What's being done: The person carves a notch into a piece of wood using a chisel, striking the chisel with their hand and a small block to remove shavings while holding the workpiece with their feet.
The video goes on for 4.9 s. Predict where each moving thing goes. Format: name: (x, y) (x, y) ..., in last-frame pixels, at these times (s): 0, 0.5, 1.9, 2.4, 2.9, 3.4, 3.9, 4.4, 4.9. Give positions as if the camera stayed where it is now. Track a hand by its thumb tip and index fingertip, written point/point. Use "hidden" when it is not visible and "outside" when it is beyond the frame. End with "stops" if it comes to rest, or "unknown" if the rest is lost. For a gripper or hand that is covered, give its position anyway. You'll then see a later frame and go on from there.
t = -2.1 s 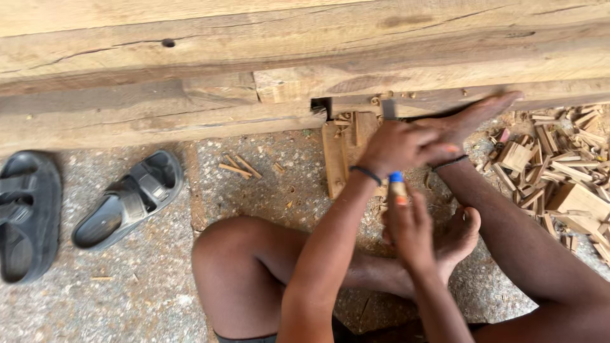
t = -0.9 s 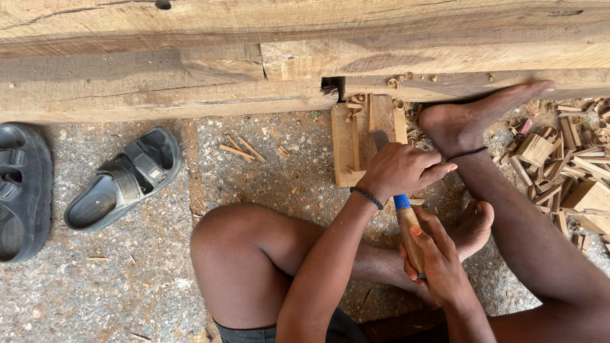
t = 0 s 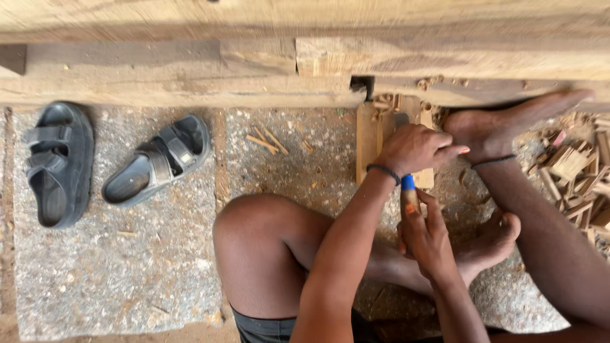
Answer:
chisel with wooden handle and blue collar: (407, 182) (437, 187) (413, 195) (416, 161) (410, 156) (495, 177) (472, 185) (454, 198) (434, 207)
small thin wooden strip: (396, 105) (396, 105) (396, 105) (396, 105) (409, 113) (420, 120) (409, 112) (413, 109) (413, 105)
left hand: (465, 158)/(439, 159) (499, 159)/(475, 157) (470, 166)/(440, 168) (475, 137)/(436, 135) (461, 135)/(439, 123) (405, 137)/(396, 115) (400, 135)/(392, 115) (404, 130)/(390, 100) (480, 200)/(463, 181)
right hand: (412, 210)/(409, 196) (446, 210)/(441, 192) (421, 224)/(419, 208) (423, 190)/(420, 175) (414, 182)/(414, 167) (493, 215)/(492, 189) (478, 212)/(471, 196) (465, 227)/(458, 209) (450, 235)/(442, 213)

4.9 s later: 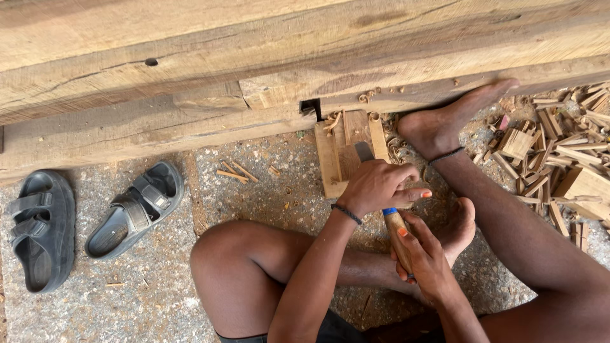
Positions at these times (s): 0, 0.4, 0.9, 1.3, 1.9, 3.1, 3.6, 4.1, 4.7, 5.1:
chisel with wooden handle and blue collar: (389, 210) (378, 208) (369, 204) (363, 192) (362, 175) (421, 192) (394, 200) (382, 207) (367, 195) (361, 183)
left hand: (425, 196)/(411, 181) (413, 188)/(393, 185) (396, 163)/(397, 157) (397, 156)/(385, 158) (399, 138)/(386, 144) (354, 158)/(344, 137) (354, 144)/(329, 116) (421, 189)/(405, 179) (396, 157)/(393, 152) (393, 144)/(385, 147)
right hand: (404, 232)/(399, 214) (394, 229)/(387, 213) (377, 223)/(375, 211) (370, 215)/(372, 204) (365, 195)/(369, 186) (429, 217)/(420, 207) (405, 222)/(399, 213) (396, 226)/(386, 223) (377, 218)/(374, 217) (368, 202)/(366, 196)

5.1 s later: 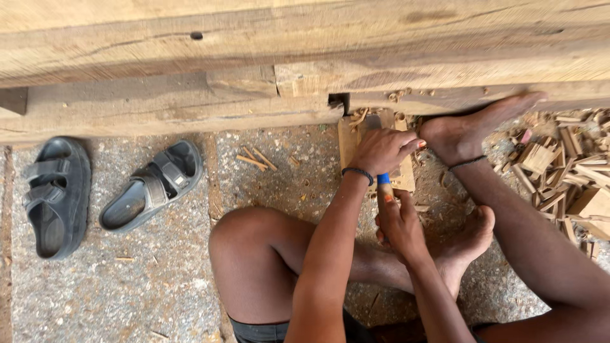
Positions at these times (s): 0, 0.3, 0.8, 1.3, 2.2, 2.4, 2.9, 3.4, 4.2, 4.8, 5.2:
chisel with wooden handle and blue collar: (383, 178) (385, 171) (422, 196) (415, 196) (413, 197) (411, 196) (394, 189) (506, 190) (568, 193) outside outside
small thin wooden strip: (370, 116) (370, 116) (370, 116) (369, 118) (372, 120) (375, 122) (375, 122) (368, 126) (267, 145) (263, 155) (263, 155)
left hand: (419, 141)/(410, 144) (413, 139)/(402, 140) (369, 136)/(352, 127) (371, 147)/(368, 127) (367, 141)/(356, 122) (371, 132)/(351, 110) (423, 160)/(422, 139) (369, 133)/(355, 134) (276, 147)/(254, 149) (430, 155)/(422, 156) (584, 183)/(590, 177)
right hand: (391, 198)/(387, 192) (394, 190)/(387, 186) (437, 217)/(427, 221) (431, 219)/(419, 218) (428, 218)/(418, 222) (427, 217)/(416, 219) (402, 210)/(393, 210) (503, 210)/(491, 209) (554, 215)/(541, 213) outside outside

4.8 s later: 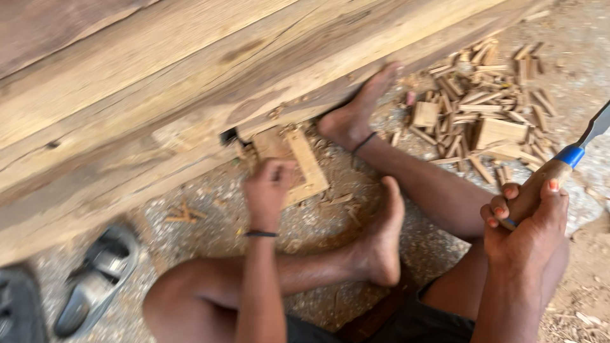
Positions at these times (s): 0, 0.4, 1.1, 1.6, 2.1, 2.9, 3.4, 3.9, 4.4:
chisel with wooden handle and blue collar: (570, 156) (590, 203) (588, 216) (584, 206) (503, 190) (399, 179) (331, 196) (313, 205) (305, 211)
small thin wooden strip: hidden hidden hidden (424, 127) (274, 144) (262, 137) (263, 136) (257, 137) (257, 137)
left hand: (291, 163)/(284, 167) (442, 139)/(445, 131) (470, 129)/(453, 128) (425, 134)/(416, 125) (274, 160)/(280, 149) (270, 154)/(254, 127) (275, 156)/(249, 124) (343, 194)/(337, 160) (323, 182)/(321, 168)
right hand: (551, 187)/(545, 193) (568, 224)/(568, 223) (577, 234)/(568, 230) (558, 230)/(564, 229) (484, 215)/(492, 218) (391, 210)/(398, 204) (342, 220)/(345, 205) (331, 226)/(329, 207) (318, 228)/(315, 209)

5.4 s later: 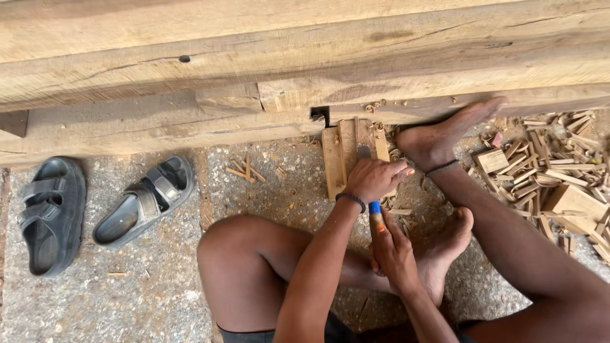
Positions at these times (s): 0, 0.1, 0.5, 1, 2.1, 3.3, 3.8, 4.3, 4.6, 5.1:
chisel with wooden handle and blue collar: (375, 207) (378, 211) (372, 179) (388, 181) (379, 205) (398, 212) (390, 212) (389, 217) (385, 213) (382, 211)
left hand: (406, 174)/(402, 171) (409, 175)/(403, 174) (410, 134)/(403, 131) (431, 164)/(423, 156) (417, 169)/(412, 172) (443, 182)/(424, 184) (430, 186)/(415, 186) (427, 185)/(413, 187) (423, 181)/(407, 186) (423, 179)/(404, 184)
right hand: (383, 229)/(381, 211) (385, 230)/(383, 211) (376, 195)/(375, 178) (403, 195)/(387, 192) (387, 227)/(388, 211) (407, 227)/(403, 209) (398, 231)/(397, 214) (401, 233)/(399, 217) (397, 232)/(393, 215) (386, 227)/(386, 211)

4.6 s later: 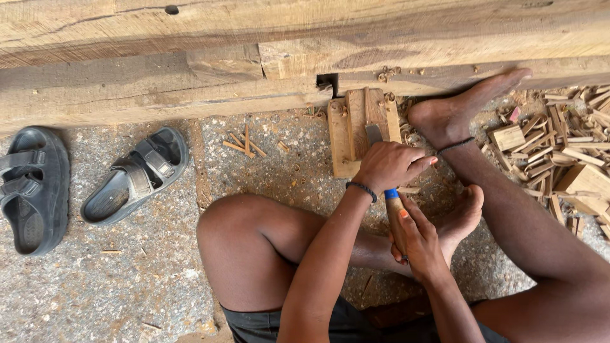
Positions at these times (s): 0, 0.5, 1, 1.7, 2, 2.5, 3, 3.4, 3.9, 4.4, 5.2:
chisel with wooden handle and blue collar: (391, 194) (388, 192) (375, 169) (421, 156) (450, 155) (428, 155) (394, 196) (392, 171) (385, 153) (419, 146) (428, 180)
small thin wooden strip: (367, 107) (367, 107) (367, 106) (368, 105) (368, 104) (374, 100) (379, 97) (379, 97) (379, 97) (379, 97) (385, 110)
left hand: (434, 162)/(415, 166) (433, 160)/(411, 164) (429, 130)/(402, 130) (369, 121)/(368, 117) (364, 110)/(353, 91) (373, 122)/(354, 89) (450, 171)/(445, 139) (446, 150)/(435, 122) (439, 130)/(424, 109) (412, 148)/(404, 129) (391, 153)/(363, 113)
right hand: (404, 215)/(399, 196) (393, 210)/(392, 192) (373, 184)/(382, 160) (426, 181)/(414, 176) (459, 174)/(445, 167) (437, 176)/(427, 166) (405, 215)/(397, 207) (400, 190)/(391, 183) (392, 169)/(383, 167) (422, 170)/(409, 167) (430, 202)/(425, 194)

